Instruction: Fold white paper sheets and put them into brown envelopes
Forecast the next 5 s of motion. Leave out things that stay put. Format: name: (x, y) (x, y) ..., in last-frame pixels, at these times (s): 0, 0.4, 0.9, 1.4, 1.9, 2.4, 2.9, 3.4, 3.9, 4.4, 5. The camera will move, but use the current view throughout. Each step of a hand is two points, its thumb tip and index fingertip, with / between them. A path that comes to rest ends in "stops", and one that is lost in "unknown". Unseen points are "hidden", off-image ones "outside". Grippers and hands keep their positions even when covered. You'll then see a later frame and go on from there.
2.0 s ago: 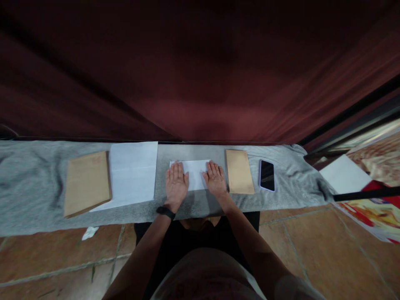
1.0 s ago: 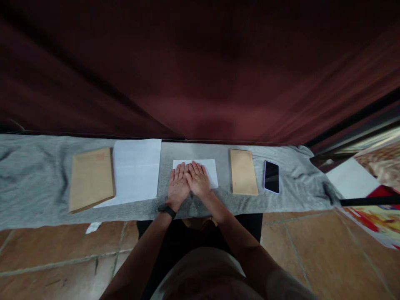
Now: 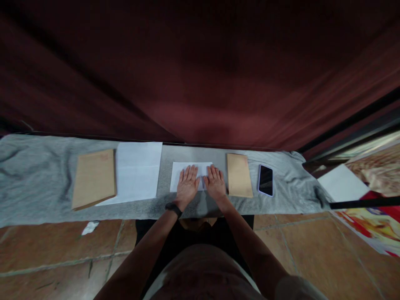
folded white paper sheet: (193, 177) (193, 177) (193, 176) (192, 176) (191, 176) (192, 177) (192, 176) (192, 177) (193, 172) (198, 180) (196, 186)
left hand: (197, 179)/(195, 169) (189, 180)/(187, 169) (185, 182)/(181, 171) (185, 182)/(181, 171) (195, 177)/(193, 167) (191, 178)/(190, 168) (183, 179)/(178, 169) (177, 180)/(172, 177) (188, 177)/(187, 178) (182, 187)/(173, 176) (178, 189)/(173, 173)
right hand: (205, 178)/(208, 168) (205, 178)/(208, 168) (196, 177)/(198, 167) (203, 180)/(206, 170) (203, 180)/(206, 170) (195, 175)/(196, 166) (206, 175)/(209, 166) (207, 176)/(210, 166) (190, 187)/(192, 171) (211, 181)/(199, 176) (209, 190)/(203, 185)

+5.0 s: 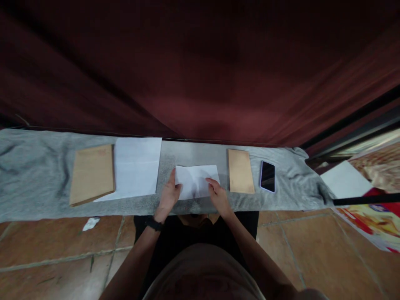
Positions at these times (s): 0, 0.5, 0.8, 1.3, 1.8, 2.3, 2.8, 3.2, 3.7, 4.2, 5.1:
left hand: (179, 184)/(174, 168) (179, 181)/(172, 169) (200, 186)/(200, 175) (197, 181)/(196, 170) (193, 183)/(188, 172) (194, 191)/(192, 178) (194, 192)/(193, 178) (195, 192)/(193, 179) (205, 180)/(203, 169) (199, 179)/(194, 167) (188, 191)/(184, 177)
right hand: (209, 185)/(204, 181) (198, 185)/(197, 175) (202, 181)/(198, 173) (202, 177)/(203, 168) (207, 178)/(210, 167) (205, 177)/(210, 168) (198, 182)/(201, 171) (208, 184)/(213, 173) stops

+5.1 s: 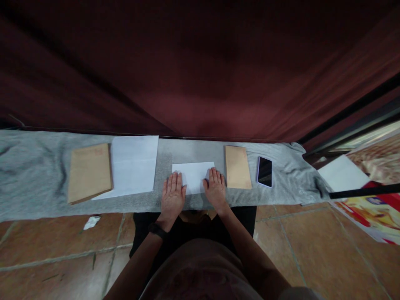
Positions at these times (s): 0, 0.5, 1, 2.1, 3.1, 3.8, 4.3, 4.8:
left hand: (185, 188)/(181, 175) (194, 195)/(194, 182) (199, 191)/(199, 178) (195, 178)/(192, 167) (188, 178)/(181, 166) (180, 184)/(177, 172) (198, 205)/(200, 192) (197, 206)/(200, 194)
right hand: (206, 181)/(210, 170) (200, 188)/(200, 178) (205, 192)/(206, 181) (205, 190)/(205, 180) (200, 174)/(202, 165) (206, 181)/(208, 170) (200, 191)/(196, 183) (194, 179)/(192, 171)

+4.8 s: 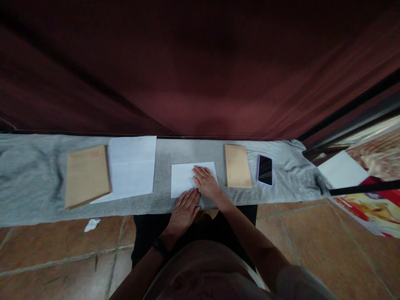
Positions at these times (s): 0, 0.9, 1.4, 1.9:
left hand: (198, 207)/(200, 194) (197, 191)/(199, 181) (196, 181)/(195, 170) (189, 182)/(186, 170)
right hand: (194, 179)/(192, 171) (201, 202)/(195, 195) (202, 197)/(197, 189) (200, 180)/(202, 169)

